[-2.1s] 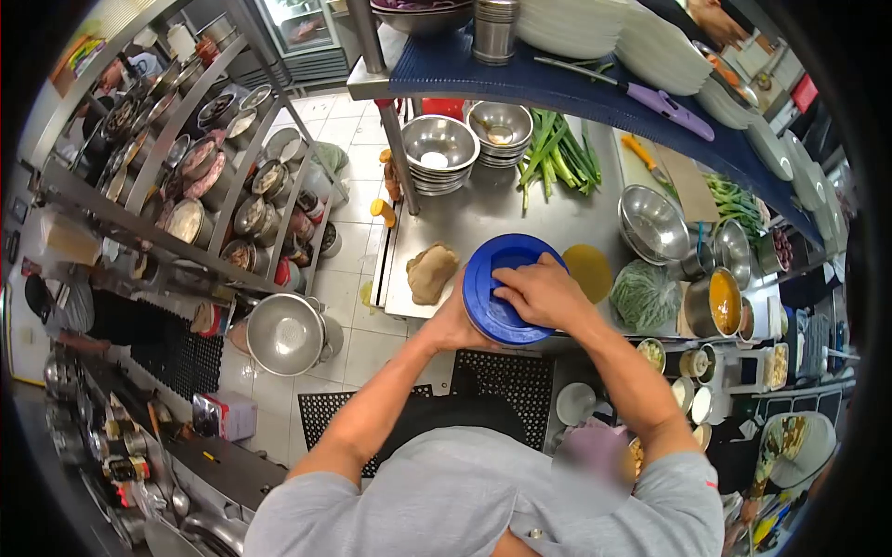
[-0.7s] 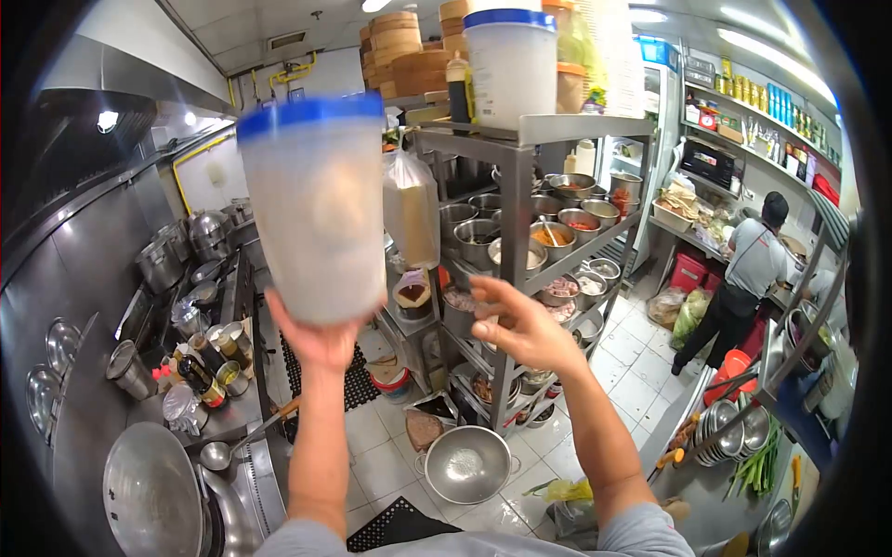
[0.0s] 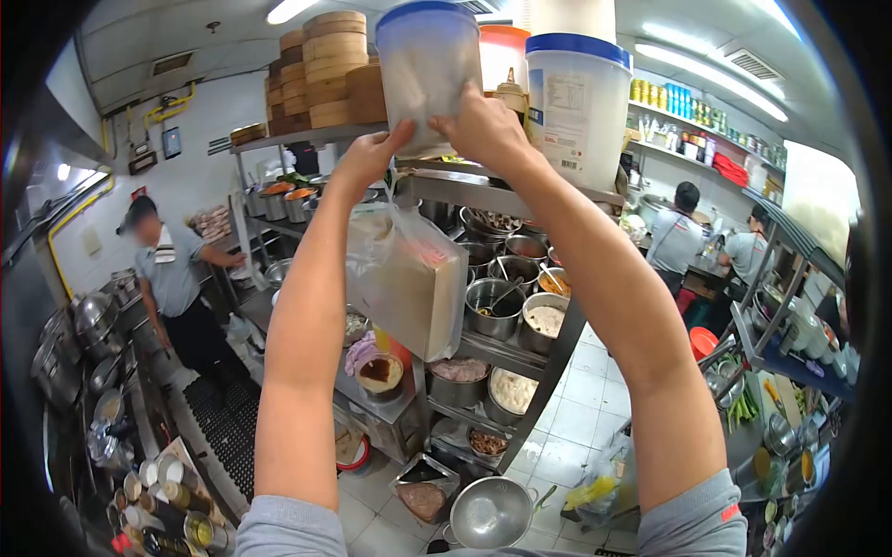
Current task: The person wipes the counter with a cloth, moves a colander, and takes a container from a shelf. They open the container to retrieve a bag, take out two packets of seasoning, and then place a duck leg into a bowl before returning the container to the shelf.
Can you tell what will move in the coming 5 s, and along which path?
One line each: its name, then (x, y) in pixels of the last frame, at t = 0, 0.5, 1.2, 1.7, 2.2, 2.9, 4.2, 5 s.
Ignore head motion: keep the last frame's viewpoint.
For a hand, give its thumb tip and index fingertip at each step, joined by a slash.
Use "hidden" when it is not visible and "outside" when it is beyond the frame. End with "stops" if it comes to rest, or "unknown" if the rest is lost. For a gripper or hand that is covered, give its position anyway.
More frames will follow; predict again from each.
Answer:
translucent container with blue lid: (429, 77) (458, 92) (462, 101) (484, 109) (484, 109) (401, 73) (259, 115) (333, 63)
bunch of yellow-green seasoning packets: hidden hidden hidden hidden hidden (405, 141) (475, 158) (454, 44)
dark sauce bottle: (510, 100) (510, 100) (510, 100) (510, 100) (510, 100) (494, 135) (508, 120) (508, 120)
left hand: (411, 120)/(402, 134) (445, 148)/(404, 141) (453, 71)/(419, 32) (543, 488)/(539, 503) (511, 257)/(497, 250) (382, 10)/(348, 2) (227, 77)/(224, 68) (302, 5)/(285, 2)
right hand: (436, 121)/(474, 96) (477, 161)/(476, 143) (580, 307)/(580, 327) (728, 480)/(725, 437) (635, 492)/(638, 500) (475, 117)/(487, 117) (464, 164)/(485, 151) (463, 36)/(467, 28)

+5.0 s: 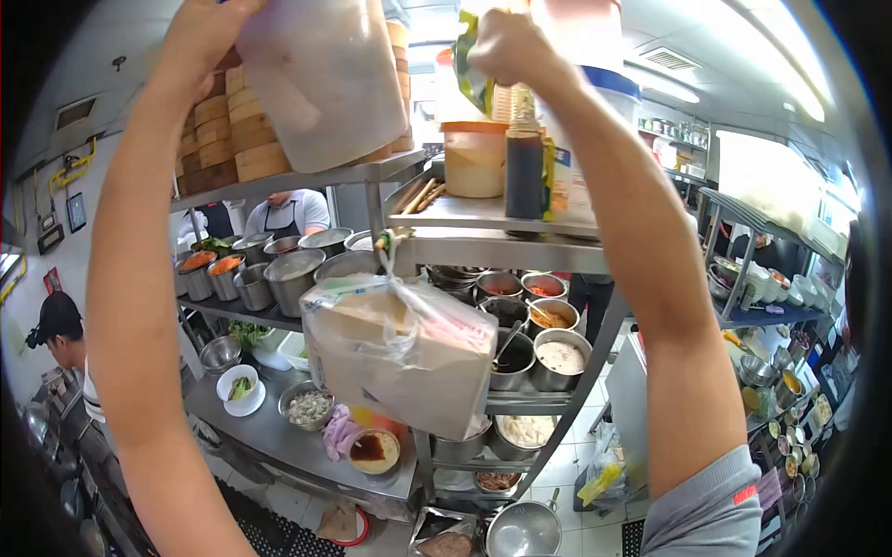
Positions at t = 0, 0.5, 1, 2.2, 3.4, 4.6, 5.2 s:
translucent container with blue lid: (323, 77) (459, 128) stops
bunch of yellow-green seasoning packets: (474, 67) (745, 173) (705, 252) (584, 459) (437, 475) (531, 424) (468, 45)
single yellow-green seasoning packet: (548, 178) (548, 178) (548, 178) hidden (559, 160) hidden hidden
left hand: outside (459, 73)/(414, 46) (601, 216)/(546, 146) (537, 441)/(566, 444) (420, 483)/(398, 443) (506, 404)/(500, 374) (416, 46)/(402, 51)
right hand: (489, 58)/(485, 48) (757, 170)/(740, 140) (714, 275)/(711, 245) (610, 445)/(617, 437) (575, 171)/(582, 174) (580, 397)/(591, 364) (649, 472)/(648, 460)

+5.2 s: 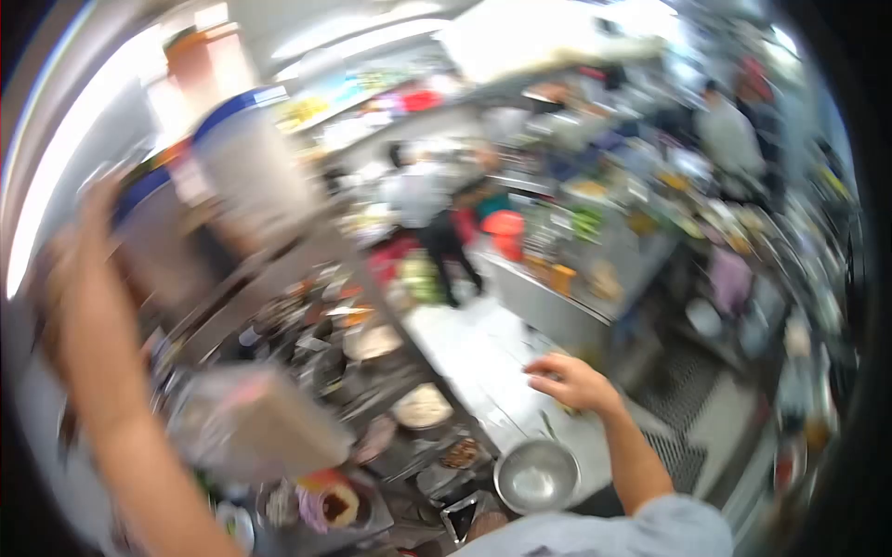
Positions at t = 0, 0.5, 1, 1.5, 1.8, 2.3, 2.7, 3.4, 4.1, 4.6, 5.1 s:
small tub with yellow lid: (642, 233) (642, 233) (642, 233) (642, 233) (642, 233) (652, 232) (582, 337) outside (83, 441) (55, 283) (127, 157)
bunch of yellow-green seasoning packets: (137, 174) hidden hidden hidden hidden hidden hidden (149, 146) (126, 190) (121, 171) (99, 114)
left hand: (125, 188)/(122, 198) (312, 337)/(287, 299) (639, 358)/(646, 361) (621, 324)/(621, 330) (625, 338)/(614, 334) (644, 398)/(619, 414) (621, 343)/(536, 349) outside (90, 483)/(71, 451) (44, 289)/(36, 280) (126, 155)/(106, 178)
right hand: (530, 385)/(526, 373) (622, 385)/(620, 396) (679, 315)/(659, 307) (650, 275)/(654, 266) (646, 246)/(652, 220) (658, 230)/(657, 222) (623, 321)/(566, 285) (241, 165)/(217, 110) (110, 229)/(126, 192) (123, 153)/(118, 143) (108, 92)/(106, 88)

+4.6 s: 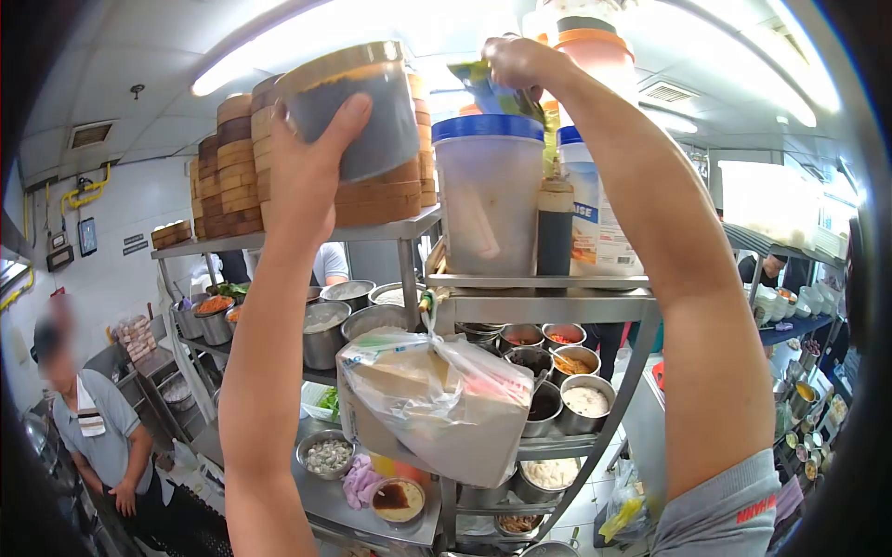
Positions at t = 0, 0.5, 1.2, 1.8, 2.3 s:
small tub with yellow lid: (351, 114) (483, 78) (450, 80) (450, 80) (472, 70)
bunch of yellow-green seasoning packets: (498, 88) (489, 12) (496, 22) hidden hidden
left hand: (366, 102)/(314, 87) (510, 79)/(441, 74) (458, 80)/(404, 92) (457, 81)/(418, 100) (469, 100)/(447, 114)
right hand: (504, 74)/(490, 58) (501, 3)/outside (508, 19)/(508, 21) (502, 81)/(505, 77) (650, 33)/(645, 65)

